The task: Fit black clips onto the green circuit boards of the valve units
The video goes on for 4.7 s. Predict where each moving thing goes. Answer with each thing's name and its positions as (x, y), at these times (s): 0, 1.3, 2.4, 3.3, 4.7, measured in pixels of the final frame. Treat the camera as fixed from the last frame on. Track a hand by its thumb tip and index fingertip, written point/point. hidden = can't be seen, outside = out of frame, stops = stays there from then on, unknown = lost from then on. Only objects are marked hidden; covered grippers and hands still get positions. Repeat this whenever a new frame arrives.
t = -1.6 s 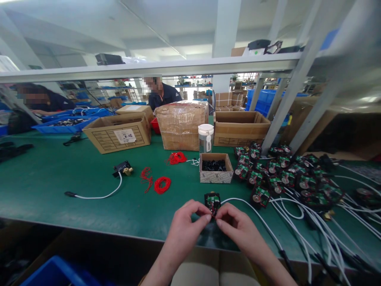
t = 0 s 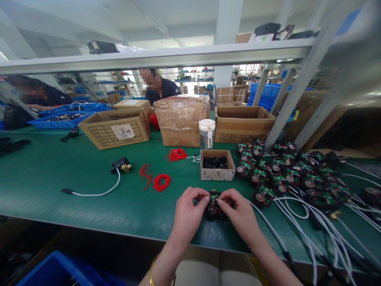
right hand: (219, 200)/(220, 204) (219, 194)/(220, 196) (218, 194)/(218, 193) stops

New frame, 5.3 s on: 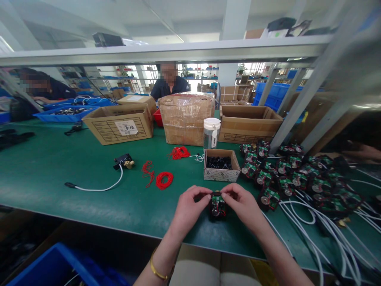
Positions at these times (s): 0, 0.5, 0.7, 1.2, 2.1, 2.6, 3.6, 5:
left hand: (208, 196)/(212, 194) (208, 196)/(212, 195) (209, 196)/(213, 195) (210, 194)/(211, 197) (207, 211)/(211, 194) (212, 216)/(213, 194) (212, 219)/(213, 195) (204, 197)/(207, 187)
right hand: (222, 193)/(221, 195) (224, 196)/(221, 195) (224, 195)/(220, 195) (223, 195)/(220, 195) (227, 211)/(220, 194) (225, 214)/(220, 194) (226, 213)/(220, 194) (221, 162)/(223, 160)

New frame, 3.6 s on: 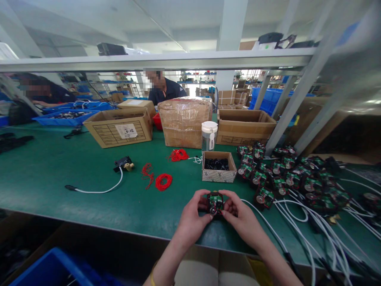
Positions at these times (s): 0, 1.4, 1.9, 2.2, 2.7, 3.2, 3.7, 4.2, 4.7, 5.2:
small black clip: hidden hidden hidden hidden (216, 164) (234, 203) (230, 208) (222, 206) (221, 205) hidden
left hand: (210, 218)/(210, 195) (202, 197)/(205, 188) (203, 200)/(207, 190) (204, 216)/(211, 190) (212, 215)/(212, 193) (213, 218)/(214, 194) stops
right hand: (223, 212)/(217, 194) (218, 164)/(220, 161) unknown

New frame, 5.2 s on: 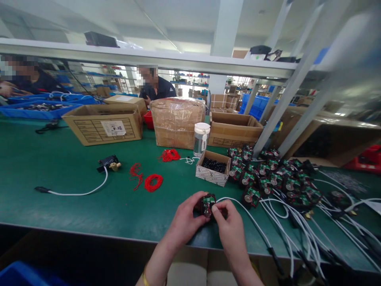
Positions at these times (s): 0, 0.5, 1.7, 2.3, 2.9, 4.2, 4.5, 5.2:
valve unit with green circuit board and white cable: (207, 204) (207, 204) (226, 194) (239, 192) (233, 190) stops
valve unit with green circuit board and white cable: (110, 164) (110, 164) (110, 164) (110, 164) (110, 164) hidden hidden (180, 201)
valve unit with green circuit board and white cable: (251, 197) (251, 197) (251, 197) (271, 211) hidden hidden (273, 210) (273, 210)
small cardboard box of black clips: (213, 168) (213, 168) (213, 168) (213, 168) (215, 172) (200, 171) stops
left hand: (205, 218)/(208, 195) (205, 219)/(207, 195) (224, 201)/(224, 182) (235, 201)/(236, 177) (206, 175)/(209, 173) unknown
right hand: (214, 206)/(214, 210) (216, 206)/(216, 207) (262, 243)/(246, 221) (275, 249)/(262, 233) unknown

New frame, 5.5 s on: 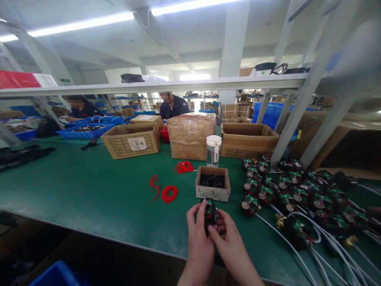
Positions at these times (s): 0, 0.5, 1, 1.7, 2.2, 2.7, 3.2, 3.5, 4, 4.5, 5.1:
valve unit with green circuit board and white cable: (210, 216) (218, 220) (214, 210) (218, 215) stops
thin red wire: hidden hidden hidden hidden hidden hidden hidden hidden hidden (167, 193) (201, 208)
left hand: (210, 226)/(205, 201) (210, 238)/(212, 205) (212, 221)/(214, 197) (214, 226)/(216, 203) (216, 224)/(220, 205) (216, 223)/(220, 204) (216, 225)/(221, 204) (218, 228)/(217, 202) (168, 194)/(166, 196) (168, 193)/(170, 195) (198, 206)/(195, 210)
right hand: (213, 225)/(215, 211) (225, 231)/(221, 215) (224, 238)/(225, 214) (229, 229)/(228, 233) (229, 223)/(228, 229) (226, 219)/(225, 227) (226, 225)/(224, 229) (226, 226)/(226, 227) (235, 229)/(235, 228) (235, 228)/(235, 229) (230, 225)/(225, 222)

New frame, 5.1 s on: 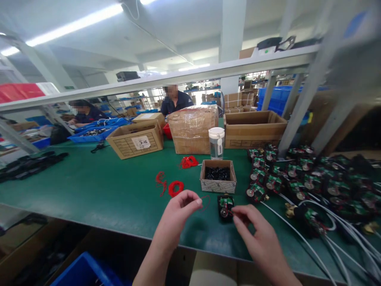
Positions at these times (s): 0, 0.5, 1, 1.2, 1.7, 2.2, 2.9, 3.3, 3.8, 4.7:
thin red wire: (205, 202) (226, 214) (229, 213) (229, 221) (229, 217) (226, 205) hidden hidden hidden hidden
left hand: (202, 200)/(200, 204) (218, 202)/(219, 208) (225, 208)/(225, 207) (226, 222)/(228, 221) (222, 218)/(227, 220) (221, 204)/(224, 205) (218, 199)/(222, 199) stops
right hand: (236, 217)/(232, 214) (230, 221)/(226, 217) (234, 216)/(229, 213) (234, 225)/(230, 218) (236, 217)/(233, 221) (232, 203)/(230, 207) (232, 199)/(231, 204) (232, 197)/(231, 201) (231, 196)/(231, 200) (232, 195)/(232, 197)

